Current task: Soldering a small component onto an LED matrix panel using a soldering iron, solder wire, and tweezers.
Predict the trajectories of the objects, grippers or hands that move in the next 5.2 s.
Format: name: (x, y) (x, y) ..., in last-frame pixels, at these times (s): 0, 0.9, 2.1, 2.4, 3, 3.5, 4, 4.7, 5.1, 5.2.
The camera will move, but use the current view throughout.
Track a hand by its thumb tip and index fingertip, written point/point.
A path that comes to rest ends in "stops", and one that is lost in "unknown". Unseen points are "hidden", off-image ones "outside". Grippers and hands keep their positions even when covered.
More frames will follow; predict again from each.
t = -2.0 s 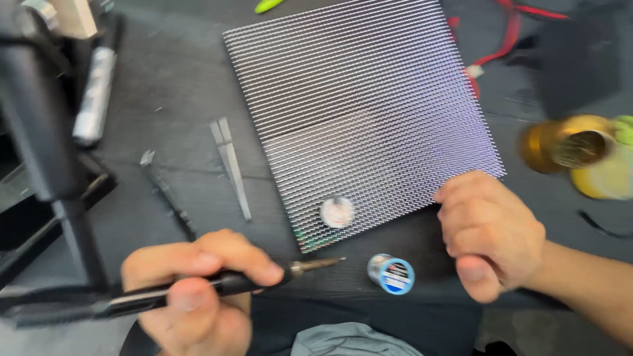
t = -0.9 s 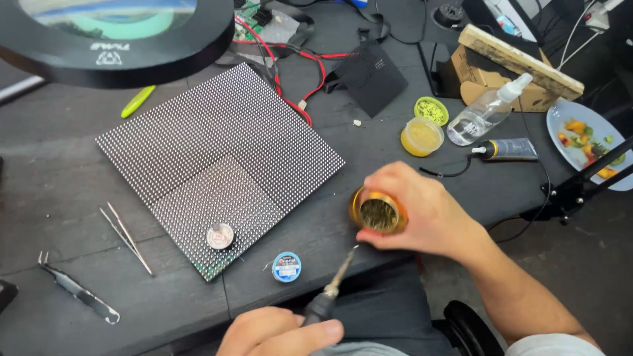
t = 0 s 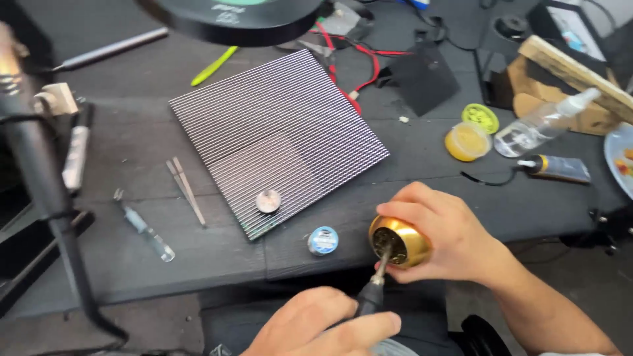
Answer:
soldering iron: (370, 299) (70, 330) (112, 247) (103, 251) (78, 256) (84, 250) (109, 224) (129, 214) stops
gold tip cleaner pot with brass wool: (400, 240) (424, 132) (408, 129) stops
straight silver tweezers: (186, 191) (186, 191) (186, 191) (186, 191) (161, 215) (214, 193) (271, 170) (281, 171) stops
small spool with white and red label: (268, 202) (268, 202) (256, 199) (248, 195) stops
left hand: (371, 327)/(388, 316) (77, 327)/(67, 311) (132, 249)/(123, 239) (120, 249)/(112, 240) (98, 268)/(90, 254) (99, 266)/(93, 253) (115, 253)/(102, 247) (133, 242)/(121, 237) (130, 240)/(121, 235) (128, 240)/(119, 235)
right hand: (375, 266)/(378, 210) (406, 163)/(420, 111) (235, 219)/(213, 201) (217, 217)/(195, 193) (163, 165)/(175, 180) (255, 183)/(246, 175) (262, 191)/(262, 177) (270, 191)/(269, 176) stops

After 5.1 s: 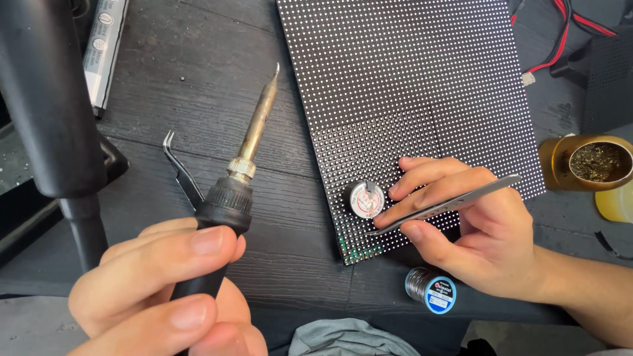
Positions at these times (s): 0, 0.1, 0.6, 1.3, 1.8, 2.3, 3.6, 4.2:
soldering iron: (213, 247) (214, 248) (281, 232) (329, 217) (328, 217) (330, 219) (230, 315) (184, 349)
straight silver tweezers: (445, 206) (445, 206) (459, 204) (468, 213) (464, 215) (465, 216) (457, 233) (471, 237)
left hand: (210, 325)/(194, 310) (209, 331)/(191, 312) (306, 303)/(318, 263) (384, 259)/(354, 253) (364, 246)/(351, 252) (363, 248)/(348, 257) (241, 351)/(206, 304) outside/(164, 309)
right hand: (412, 224)/(418, 206) (410, 224)/(421, 207) (419, 224)/(437, 207) (423, 231)/(447, 216) (423, 232)/(446, 214) (422, 233)/(444, 215) (420, 245)/(434, 230) (427, 245)/(441, 232)

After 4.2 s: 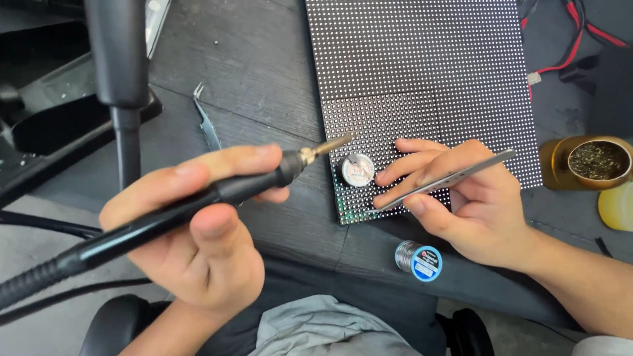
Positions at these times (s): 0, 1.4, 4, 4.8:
soldering iron: (203, 203) (193, 209) hidden outside
straight silver tweezers: (445, 181) (416, 177) (421, 153) (588, 196)
left hand: (211, 214)/(191, 177) (151, 178)/(153, 167) unknown
right hand: (412, 200)/(424, 187) (380, 194)/(367, 199) (390, 175)/(403, 158) (557, 209)/(542, 197)

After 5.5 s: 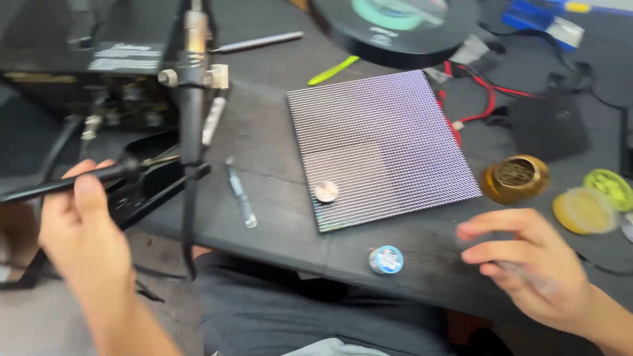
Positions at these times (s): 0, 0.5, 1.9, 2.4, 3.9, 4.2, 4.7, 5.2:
straight silver tweezers: (524, 275) (375, 330) (283, 13) (252, 63) (256, 218) (276, 226) (308, 215) (318, 219)
black magnifying lamp: (394, 22) (394, 22) (365, 22) (338, 83) (371, 107) stops
left hand: (83, 182)/(91, 173) (389, 342)/(390, 285) (327, 57)/(305, 4) (300, 131)/(276, 65) (253, 229)/(265, 217) (296, 225)/(292, 214) (306, 225)/(299, 223) (316, 224)/(315, 222)
right hand: (491, 266)/(467, 256) (408, 324)/(390, 325) (391, 81)/(399, 1) (369, 142)/(378, 55) (401, 271)/(363, 207) (394, 275)/(363, 209) (393, 279)/(366, 213) (392, 270)/(367, 210)

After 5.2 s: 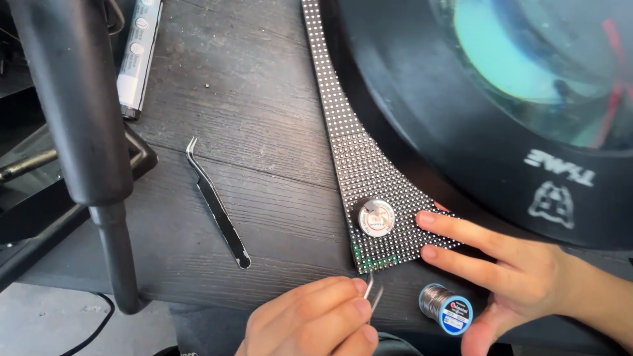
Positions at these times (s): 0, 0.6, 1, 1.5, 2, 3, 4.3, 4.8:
straight silver tweezers: (371, 295) (368, 288) (365, 286) (361, 286) (360, 287) stops
left hand: (367, 302)/(369, 304) (360, 297)/(362, 287) (357, 295)/(357, 286) (353, 293)/(354, 287) (350, 295)/(351, 288) stops
right hand: outside/(431, 248) (473, 348)/(427, 253) (467, 348)/(425, 252) (462, 346)/(423, 253) (463, 349)/(421, 254) (460, 349)/(419, 254) (462, 355)/(419, 256) outside/(418, 255)

